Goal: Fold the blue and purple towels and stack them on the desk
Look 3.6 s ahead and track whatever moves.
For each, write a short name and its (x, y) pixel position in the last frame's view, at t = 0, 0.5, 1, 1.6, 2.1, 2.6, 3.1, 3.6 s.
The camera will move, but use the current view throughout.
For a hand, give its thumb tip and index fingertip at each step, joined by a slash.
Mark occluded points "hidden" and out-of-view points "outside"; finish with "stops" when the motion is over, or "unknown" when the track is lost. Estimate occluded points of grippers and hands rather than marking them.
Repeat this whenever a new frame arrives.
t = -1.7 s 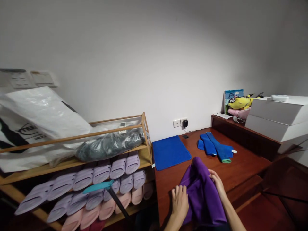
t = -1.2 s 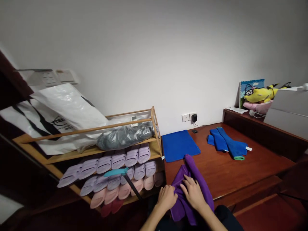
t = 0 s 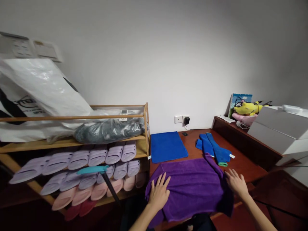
purple towel: (192, 189) (185, 188) (192, 175) (194, 176) (195, 182) (190, 191) (191, 190) (195, 182)
left hand: (165, 193)/(170, 177) (161, 191)/(167, 177) (165, 188)/(171, 173) (169, 186)/(174, 172) (165, 201)/(168, 183) (156, 181)/(155, 173) (154, 178)/(150, 180) (153, 177)/(147, 179)
right hand: (226, 177)/(223, 170) (202, 178)/(203, 171) (213, 166)/(213, 160) (215, 163)/(215, 158) (236, 181)/(233, 175) (226, 181)/(223, 174) (239, 180)/(240, 174) (236, 172)/(239, 166)

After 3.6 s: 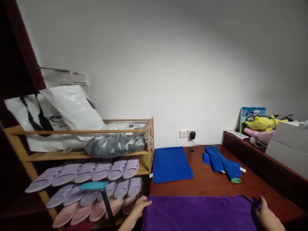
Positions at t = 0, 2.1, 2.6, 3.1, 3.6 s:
purple towel: (201, 214) (195, 198) (196, 202) (200, 202) (199, 203)
left hand: (153, 200)/(146, 203) (144, 179)/(143, 180) (146, 199)/(145, 200) (158, 217)/(159, 201) (154, 230)/(158, 212)

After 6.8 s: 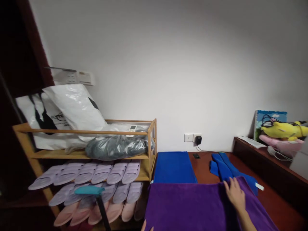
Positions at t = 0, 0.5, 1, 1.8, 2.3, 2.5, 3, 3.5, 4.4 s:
purple towel: (202, 208) (207, 215) (213, 224) (213, 221) (218, 229) outside (201, 220) (191, 197) (189, 211)

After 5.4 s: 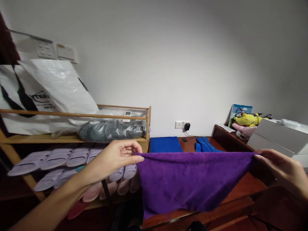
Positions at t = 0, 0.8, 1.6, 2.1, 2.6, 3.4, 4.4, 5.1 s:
purple towel: (189, 181) (179, 184) (178, 176) (175, 180) (175, 176) (178, 185) (177, 192) (178, 186)
left hand: (146, 159)/(142, 157) (158, 158)/(156, 163) (171, 163)/(171, 156) (165, 164)/(164, 157) (164, 163)/(162, 156) (169, 190)/(170, 178) (166, 203)/(163, 186) (165, 205)/(163, 187)
right hand: (255, 159)/(253, 156) (204, 159)/(203, 161) (176, 164)/(176, 157) (190, 166)/(193, 161) (189, 167)/(192, 161) (184, 187)/(186, 176) (191, 194)/(193, 181) (190, 196)/(190, 184)

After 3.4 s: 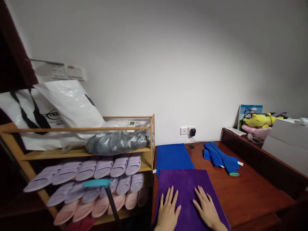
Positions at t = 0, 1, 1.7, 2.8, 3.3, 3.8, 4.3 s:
purple towel: (188, 199) (186, 207) (188, 200) (187, 203) (185, 199) (187, 210) (189, 201)
flat folded blue towel: (173, 158) (173, 158) (173, 158) (173, 158) (173, 158) (177, 172) (178, 174)
left hand: (178, 206)/(178, 191) (175, 221)/(171, 201) (174, 223)/(171, 202) (173, 218)/(172, 197) (172, 226)/(171, 204) unknown
right hand: (195, 201)/(196, 188) (202, 209)/(204, 193) (202, 211)/(201, 197) (207, 204)/(206, 191) (194, 188)/(196, 178) (209, 209)/(207, 200) unknown

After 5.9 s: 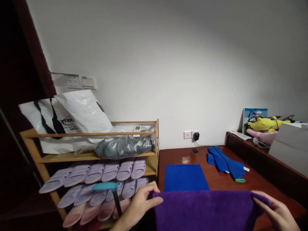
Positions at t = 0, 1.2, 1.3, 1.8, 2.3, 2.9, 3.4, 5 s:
purple towel: (206, 210) (187, 183) (185, 183) (188, 185) (188, 181) (184, 173) (179, 163) (180, 164)
flat folded blue towel: (186, 179) (186, 179) (186, 179) (186, 179) (178, 162) (172, 146) hidden hidden
rolled blue towel: (219, 160) (219, 160) (219, 160) (219, 160) (219, 160) (219, 160) (219, 160) (223, 189)
right hand: (254, 200)/(249, 195) (200, 165)/(201, 161) (198, 168)/(200, 162) (197, 177)/(200, 171) (192, 196)/(193, 185) (186, 192)/(189, 182) (181, 178)/(184, 170) (214, 209)/(211, 204)

